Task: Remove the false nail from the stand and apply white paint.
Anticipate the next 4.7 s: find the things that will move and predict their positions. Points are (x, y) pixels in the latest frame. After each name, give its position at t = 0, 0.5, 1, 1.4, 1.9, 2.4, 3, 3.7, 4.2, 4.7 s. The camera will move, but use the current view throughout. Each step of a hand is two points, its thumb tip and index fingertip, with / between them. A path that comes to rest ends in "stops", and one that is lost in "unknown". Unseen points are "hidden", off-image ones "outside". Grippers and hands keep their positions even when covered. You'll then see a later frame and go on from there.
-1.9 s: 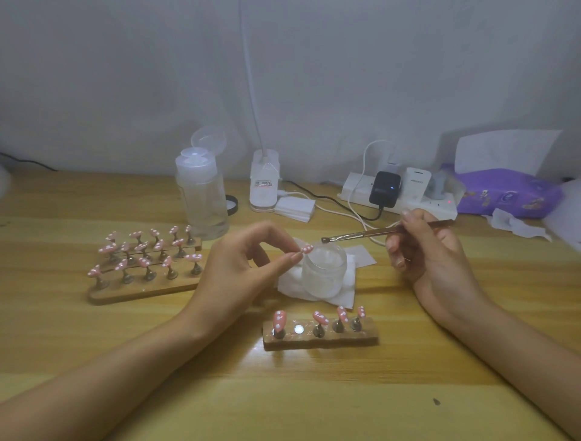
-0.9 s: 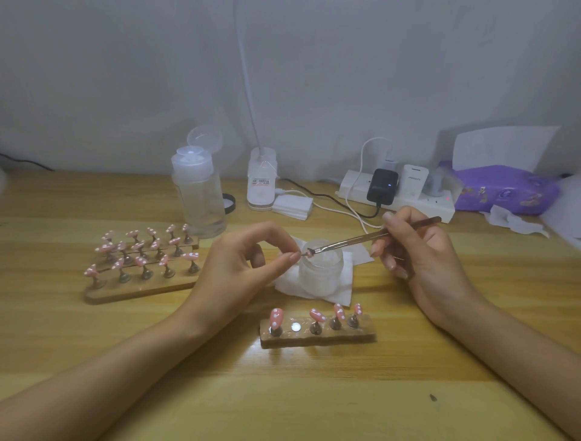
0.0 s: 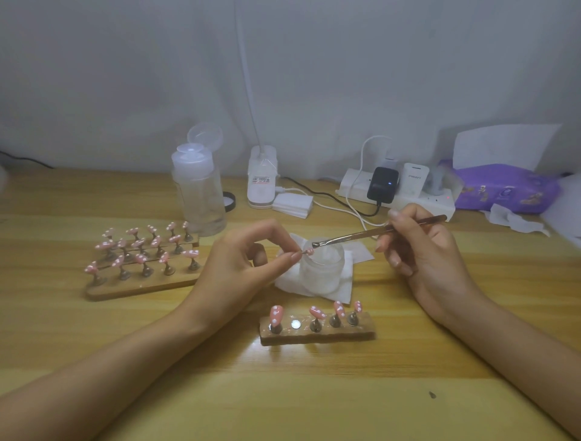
thin metallic nail brush: (379, 232) (378, 234) (377, 234) (377, 232) (377, 232) (402, 227) (374, 227) (383, 231) (379, 230) (378, 230)
right hand: (393, 209)/(401, 228) (391, 209)/(399, 228) (390, 207)/(400, 229) (389, 205)/(400, 228) (393, 207)/(400, 229) (407, 207)/(423, 227) (367, 203)/(382, 227) (398, 206)/(403, 226) (393, 208)/(398, 227) (394, 207)/(398, 227)

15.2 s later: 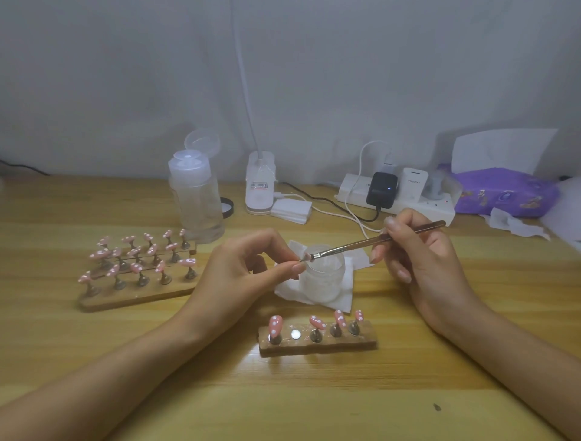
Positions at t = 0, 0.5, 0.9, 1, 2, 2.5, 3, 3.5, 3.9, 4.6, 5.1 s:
thin metallic nail brush: (379, 240) (384, 236) (387, 234) (390, 234) (385, 235) (385, 236) (383, 236) (383, 237) (383, 236) (383, 235) (383, 225)
pink dotted false nail on metal peg: (305, 258) (298, 251) (318, 168) (343, 264) (299, 329) (293, 323) (308, 323) (303, 331) stops
pink dotted false nail on metal peg: (317, 327) (317, 327) (317, 327) (317, 327) (317, 327) (317, 327) (317, 327) (317, 327) (327, 333) (329, 345) (311, 266)
narrow wooden nail stand: (318, 338) (318, 338) (318, 338) (318, 338) (318, 338) (318, 338) (328, 339) (330, 344) (330, 345) (324, 343) (324, 343)
left hand: (307, 268)/(295, 271) (299, 256)/(291, 251) (331, 172)/(322, 163) (356, 266)/(346, 251) (312, 335)/(311, 331) (299, 329)/(300, 333) (308, 338)/(312, 325) (319, 346)/(323, 327) (329, 346)/(325, 333) (333, 346)/(327, 341) (318, 272)/(307, 267)
right hand: (387, 213)/(396, 235) (395, 212)/(402, 232) (397, 213)/(400, 231) (396, 212)/(399, 230) (393, 214)/(398, 231) (393, 214)/(398, 231) (393, 214)/(399, 231) (392, 214)/(398, 231) (393, 213)/(396, 231) (394, 212)/(396, 230) (377, 195)/(383, 222)

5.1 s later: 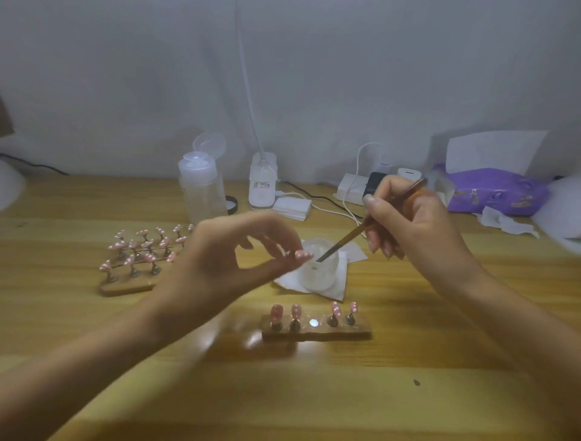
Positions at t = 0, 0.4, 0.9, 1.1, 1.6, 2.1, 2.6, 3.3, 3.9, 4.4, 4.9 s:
thin metallic nail brush: (371, 221) (365, 225) (367, 226) (375, 225) (381, 230) (370, 229) (370, 232) stops
pink dotted false nail on metal peg: (302, 256) (307, 237) (295, 239) (296, 238) (302, 247) stops
left hand: (308, 261)/(299, 257) (308, 241)/(304, 237) (296, 244)/(292, 242) (294, 244)/(291, 244) (296, 250)/(295, 250) stops
right hand: (366, 194)/(371, 218) (358, 204)/(364, 226) (360, 203)/(366, 225) (381, 198)/(387, 219) (397, 208)/(395, 223) (387, 206)/(385, 223) (383, 209)/(383, 227) stops

